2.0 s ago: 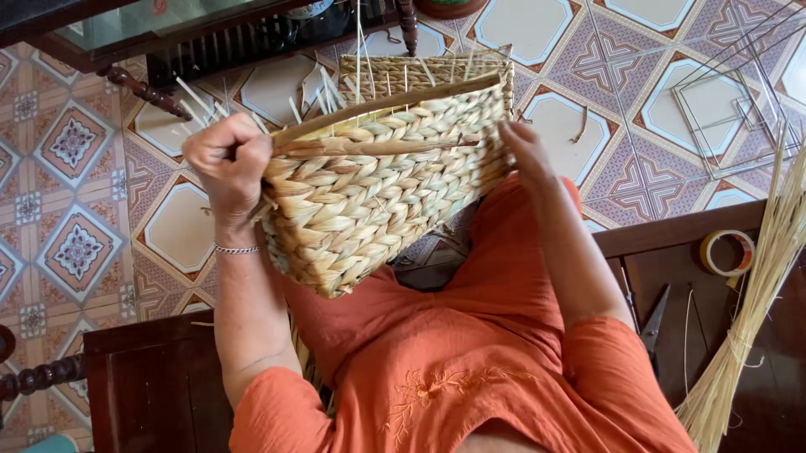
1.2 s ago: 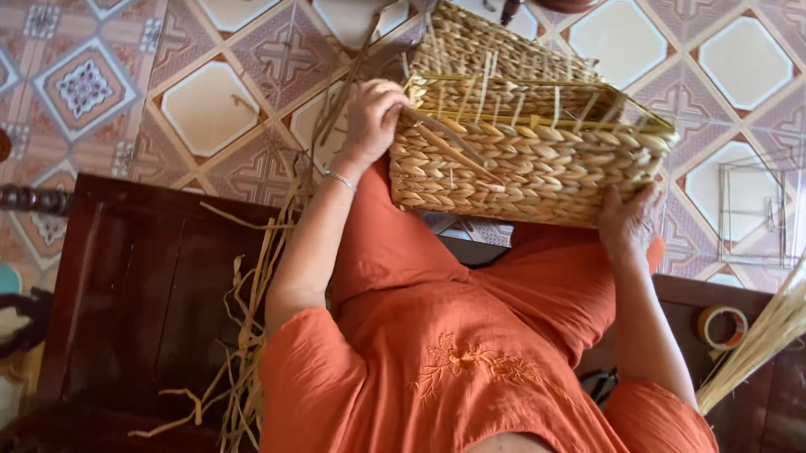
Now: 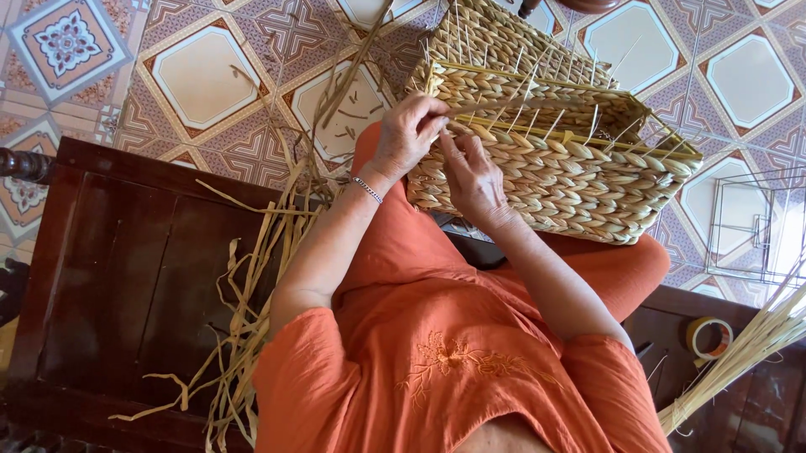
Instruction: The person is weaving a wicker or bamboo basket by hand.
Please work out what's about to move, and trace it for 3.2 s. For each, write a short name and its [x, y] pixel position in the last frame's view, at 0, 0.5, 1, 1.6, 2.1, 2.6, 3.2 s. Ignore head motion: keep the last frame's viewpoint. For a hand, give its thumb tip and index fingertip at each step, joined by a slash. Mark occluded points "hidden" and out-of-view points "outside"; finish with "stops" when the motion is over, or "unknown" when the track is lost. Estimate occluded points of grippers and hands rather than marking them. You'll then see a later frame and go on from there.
left hand: [446, 118]/[441, 110] [451, 127]/[446, 126] [451, 97]/[461, 78] [465, 146]/[462, 132] [475, 136]/[460, 127] [464, 128]/[461, 118] [481, 110]/[477, 86]
right hand: [449, 162]/[443, 130] [474, 136]/[495, 139] [475, 144]/[488, 147] [487, 116]/[499, 120] [489, 118]/[508, 123] [496, 121]/[519, 129] [569, 165]/[590, 171]

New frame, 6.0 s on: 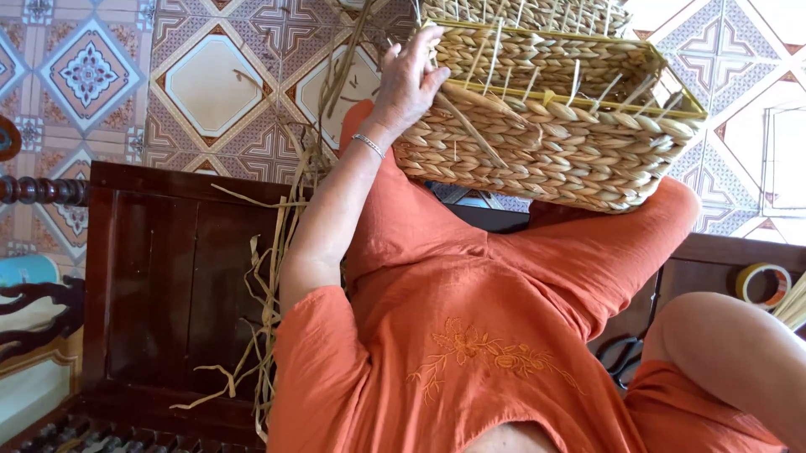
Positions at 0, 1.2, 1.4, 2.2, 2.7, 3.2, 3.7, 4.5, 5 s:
woven basket with yellow wire rim: [544, 116] [546, 115] [542, 113] [530, 111] [515, 118] [501, 120] [508, 120] [498, 117] [504, 126]
long dried water hyacinth strand: hidden hidden hidden hidden hidden hidden hidden [183, 282] [387, 208]
loose bunch of dried water hyacinth strands: [275, 289] [275, 289] [275, 289] [275, 289] [275, 289] [286, 254] [267, 264] [246, 285] [246, 285]
left hand: [449, 69]/[441, 30] [467, 87]/[469, 78] [460, 102]/[460, 98] [472, 58]/[468, 63] [278, 189]/[277, 188] [268, 230]/[253, 222] [296, 243]/[285, 224] [193, 275]/[196, 275] [379, 220]/[379, 206]
right hand: [744, 208]/[755, 187] [513, 93]/[519, 103] [484, 94]/[511, 97] [483, 110]/[468, 89] [501, 101]/[494, 92] [497, 112]/[492, 95] [505, 112]/[494, 93] [490, 116]/[483, 105] [478, 129]/[455, 122]

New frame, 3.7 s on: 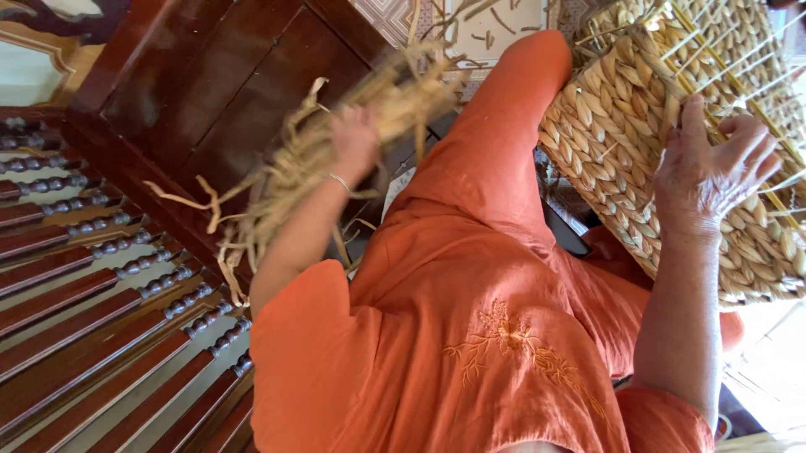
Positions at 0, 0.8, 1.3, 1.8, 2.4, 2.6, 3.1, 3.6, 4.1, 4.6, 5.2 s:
woven basket with yellow wire rim: [680, 157] [690, 151] [730, 170] [744, 179] [762, 178] [753, 177] [729, 166] [747, 174] [775, 177] [731, 209] [683, 165]
black-handled scissors: [652, 416] [652, 416] [652, 416] [652, 416] [652, 416] [652, 416] [652, 416] [652, 416] [652, 416] [652, 416] [587, 398]
long dried water hyacinth strand: hidden [264, 105] [529, 168] outside [805, 260] [797, 258] [719, 188] [745, 192] [687, 148] [650, 206] [662, 183]
loose bunch of dried water hyacinth strands: [340, 138] [320, 148] stops
left hand: [368, 134]/[370, 110] [278, 104]/[279, 105] [503, 174]/[511, 160] [678, 103]/[707, 72] [663, 124]/[675, 111] [664, 114]/[666, 112] [683, 89]/[714, 63] [685, 113]/[666, 108] [729, 78]/[735, 69] [716, 106]/[707, 94] [676, 96]/[697, 73]
right hand: [685, 148]/[695, 122] [682, 144]/[691, 130] [703, 155]/[676, 130] outside [686, 120]/[699, 131] [682, 115]/[697, 128] [719, 196]/[736, 194] [761, 204]/[748, 219] [651, 190]/[690, 175] [679, 387]/[675, 390] [559, 403]/[581, 413]

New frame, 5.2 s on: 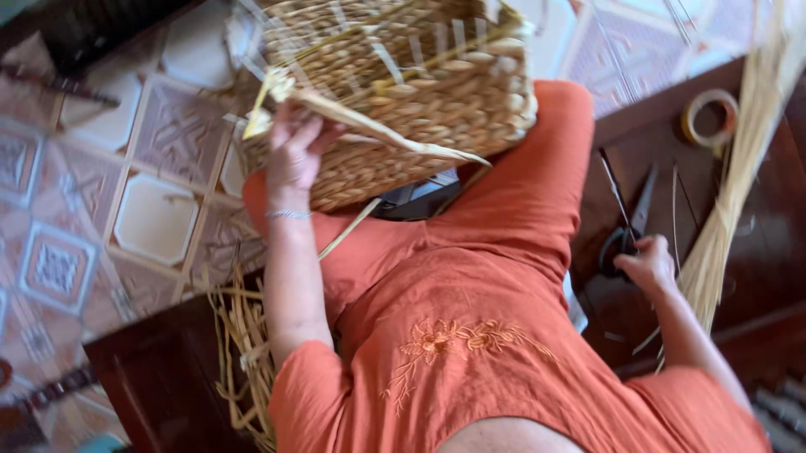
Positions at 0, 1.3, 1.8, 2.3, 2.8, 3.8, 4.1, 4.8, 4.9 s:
woven basket with yellow wire rim: [390, 107] [377, 88] [377, 85] [384, 85] [384, 85] [399, 73] stops
black-handled scissors: [627, 229] [359, 135] [343, 129] [506, 107] [648, 189] [547, 195] stops
long dried water hyacinth strand: [390, 136] [362, 137] [360, 135] [373, 139] [422, 107] [411, 125] [418, 114] [413, 103] [415, 99]
left hand: [314, 116]/[304, 94] [308, 103]/[316, 93] [309, 104]/[320, 96] [306, 109]/[303, 103] [312, 90]/[316, 85] [276, 118]/[263, 104] [277, 110]/[250, 92] [301, 143]/[281, 120] [304, 139]/[292, 126]
right hand: [618, 259]/[642, 242] [397, 162]/[383, 115] [379, 160]/[370, 101] [522, 87]/[516, 69] [635, 198]/[666, 185] [330, 106]/[326, 102] [332, 82]/[337, 77] [309, 118]/[312, 111] [309, 115]/[312, 108]

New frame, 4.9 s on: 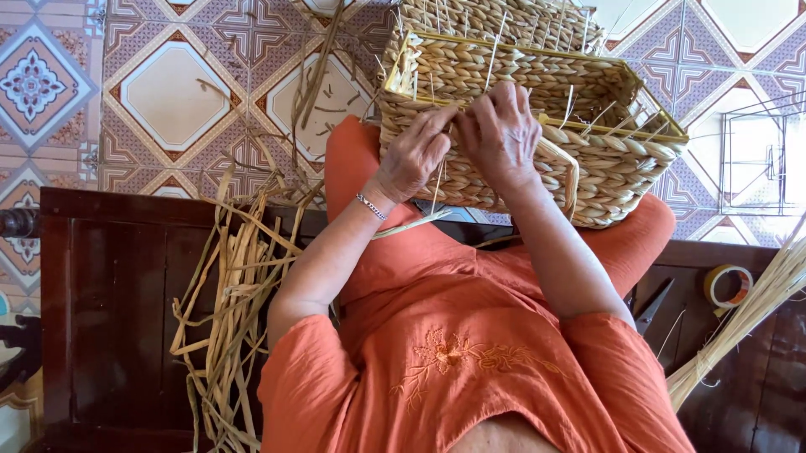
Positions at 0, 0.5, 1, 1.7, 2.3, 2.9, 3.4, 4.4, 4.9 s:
long dried water hyacinth strand: [567, 160] [559, 184] [533, 193] [515, 190] [503, 157] [518, 118] [503, 132] [547, 223] [543, 226]
left hand: [446, 136]/[447, 119] [457, 97]/[465, 78] [474, 141]/[481, 113] [469, 118]/[465, 118] [481, 110]/[488, 104] [498, 131]/[495, 110] [490, 111]/[484, 115] [513, 146]/[512, 125] [506, 128]/[506, 124]
right hand: [460, 118]/[472, 115] [472, 154]/[486, 141] [505, 100]/[513, 110] [503, 127]/[524, 142] [502, 171]/[518, 162] [534, 111]/[538, 115] [512, 133]/[528, 140] [530, 111]/[542, 123] [526, 116]/[544, 122]

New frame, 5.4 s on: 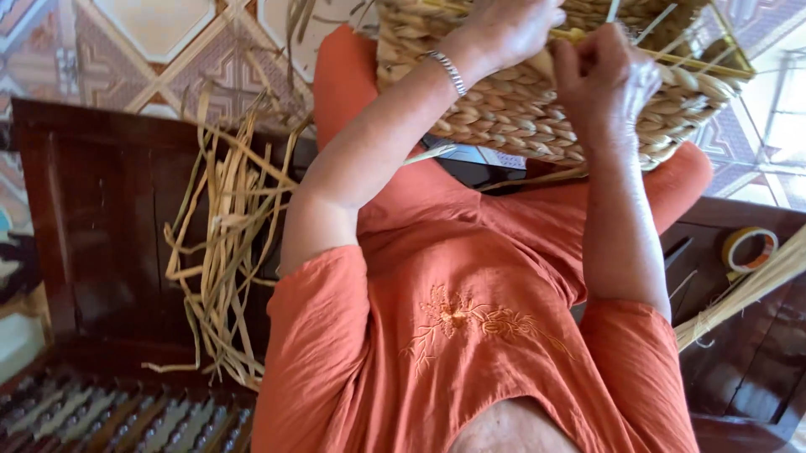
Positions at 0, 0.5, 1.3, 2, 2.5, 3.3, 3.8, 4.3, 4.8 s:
woven basket with yellow wire rim: [554, 69] [536, 63] [529, 66] [537, 55] [552, 58] [569, 65] [569, 65] [557, 67] [572, 72]
long dried water hyacinth strand: [548, 177] [580, 63] [574, 64] [561, 59] [547, 64] [580, 107] [608, 143] [593, 147] [547, 206]
long dried water hyacinth strand: hidden hidden hidden [278, 70] [260, 41] [519, 100] [559, 121] [616, 141] [672, 160]
loose bunch of dried water hyacinth strands: [227, 233] [227, 233] [205, 240] [219, 234] stops
left hand: [560, 18]/[550, 13] [499, 71]/[508, 51] [271, 167]/[267, 169] [299, 115]/[298, 108] [258, 65]/[254, 47] [510, 94]/[519, 91] [532, 113]/[543, 108] [534, 46]/[547, 16] [524, 81]/[527, 72]
right hand: [559, 45]/[582, 61] [604, 60]/[608, 69] [601, 64]/[602, 67] [591, 58]/[600, 72] [572, 50]/[587, 69] [566, 91]/[564, 64] [702, 92]/[672, 83] outside [555, 72]/[567, 69]

